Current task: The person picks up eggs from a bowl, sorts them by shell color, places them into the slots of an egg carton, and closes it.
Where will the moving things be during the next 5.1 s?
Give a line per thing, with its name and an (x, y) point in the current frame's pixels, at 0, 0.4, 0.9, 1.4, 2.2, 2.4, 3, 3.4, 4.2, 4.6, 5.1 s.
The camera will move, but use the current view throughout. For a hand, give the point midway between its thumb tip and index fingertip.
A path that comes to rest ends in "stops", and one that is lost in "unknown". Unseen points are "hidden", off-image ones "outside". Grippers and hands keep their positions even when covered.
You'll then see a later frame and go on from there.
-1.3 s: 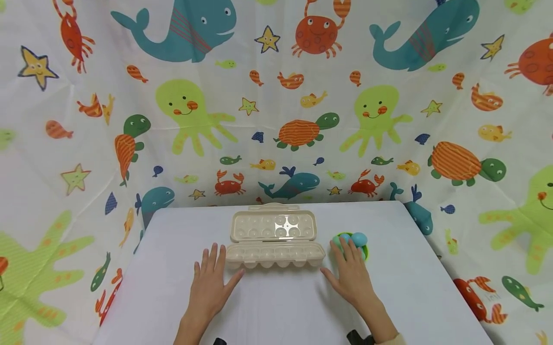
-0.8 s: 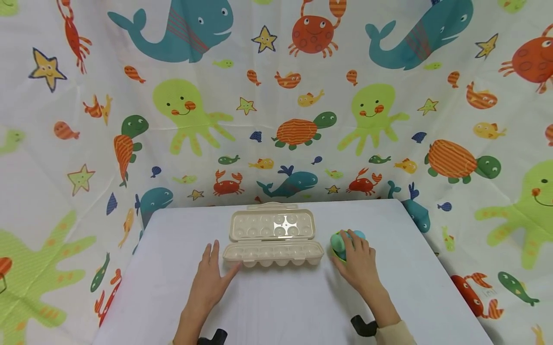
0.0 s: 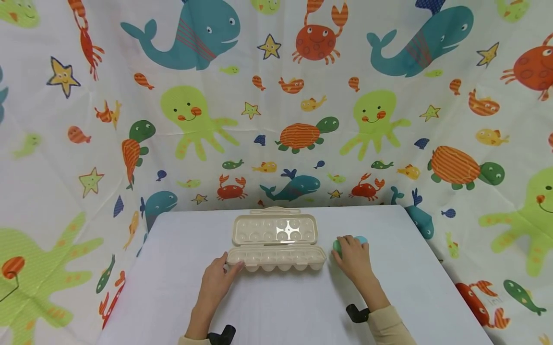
green egg: (337, 245) (337, 245) (336, 244) (321, 240) (247, 249) (241, 252) stops
left hand: (228, 260) (229, 262) (231, 268) stops
right hand: (331, 246) (331, 246) (329, 244) (315, 239) (240, 250) (234, 252) (233, 255) (236, 253) (307, 239) (343, 236) (352, 241)

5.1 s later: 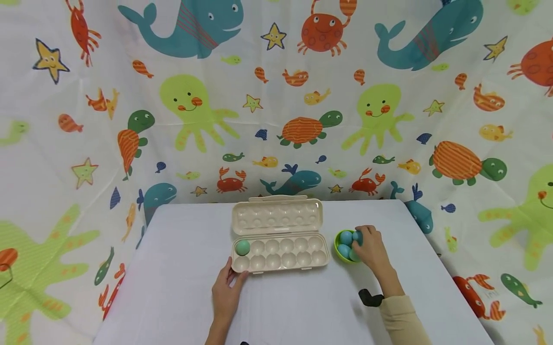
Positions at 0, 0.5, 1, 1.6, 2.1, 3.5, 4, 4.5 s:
blue egg: (358, 236) (357, 235) (346, 229) (296, 232) (251, 249) (240, 261) stops
right hand: (353, 236) (351, 235) (340, 228) (288, 233) (244, 249) (239, 259) (280, 248) (330, 237)

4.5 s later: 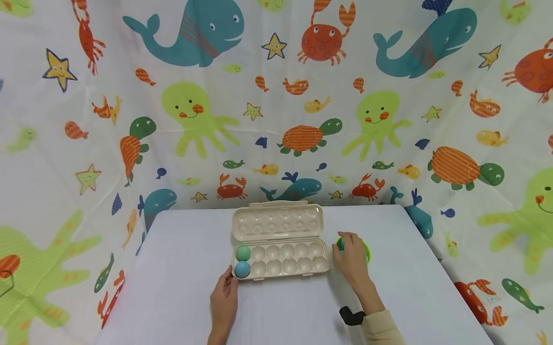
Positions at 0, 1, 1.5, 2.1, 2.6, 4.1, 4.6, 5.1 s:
blue egg: (347, 242) (346, 243) (347, 242) (332, 232) (286, 243) (257, 267) stops
right hand: (332, 242) (342, 243) (343, 240) (327, 231) (279, 244) (250, 268) (263, 259) (314, 249)

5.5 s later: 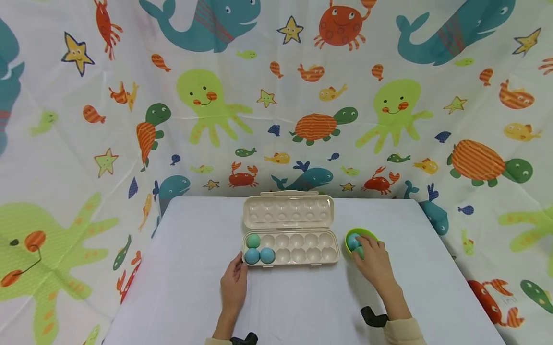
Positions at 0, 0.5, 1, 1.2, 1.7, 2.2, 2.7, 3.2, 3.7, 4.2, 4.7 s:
green egg: (360, 252) (359, 251) (360, 252) (361, 251) (361, 252) (360, 242) (316, 229) (279, 230) (266, 239) stops
right hand: (352, 246) (356, 252) (356, 249) (357, 251) (357, 251) (352, 240) (310, 229) (273, 230) (262, 238) stops

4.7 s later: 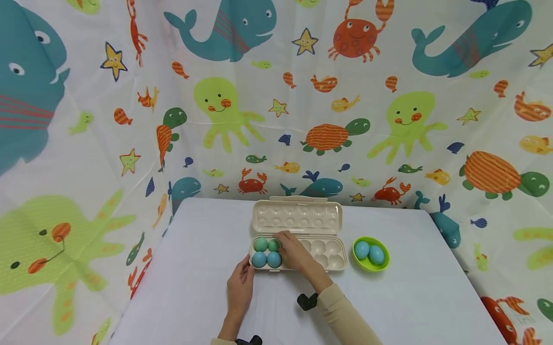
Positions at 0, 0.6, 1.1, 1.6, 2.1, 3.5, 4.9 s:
blue egg: (361, 249) (361, 249) (361, 249) (364, 253) (363, 253) (347, 243) (294, 265)
right hand: (271, 243) (313, 239) (359, 242) (365, 251) (361, 252) (341, 243) (287, 266)

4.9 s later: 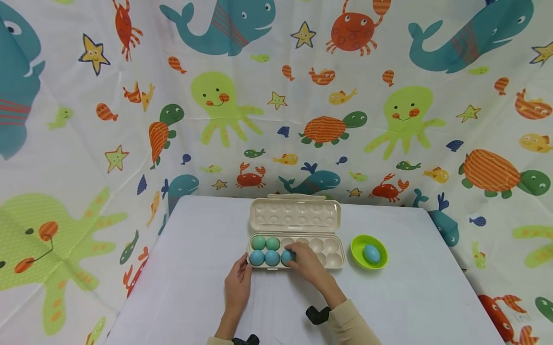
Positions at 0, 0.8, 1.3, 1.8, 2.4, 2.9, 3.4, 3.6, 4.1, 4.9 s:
blue egg: (372, 254) (372, 254) (369, 252) (367, 250) (366, 249) (358, 240) (323, 247) (311, 252) (303, 257) (303, 257)
right hand: (281, 258) (307, 244) (354, 240) (364, 248) (363, 249) (355, 240) (318, 247) (307, 252) (297, 257) (305, 237)

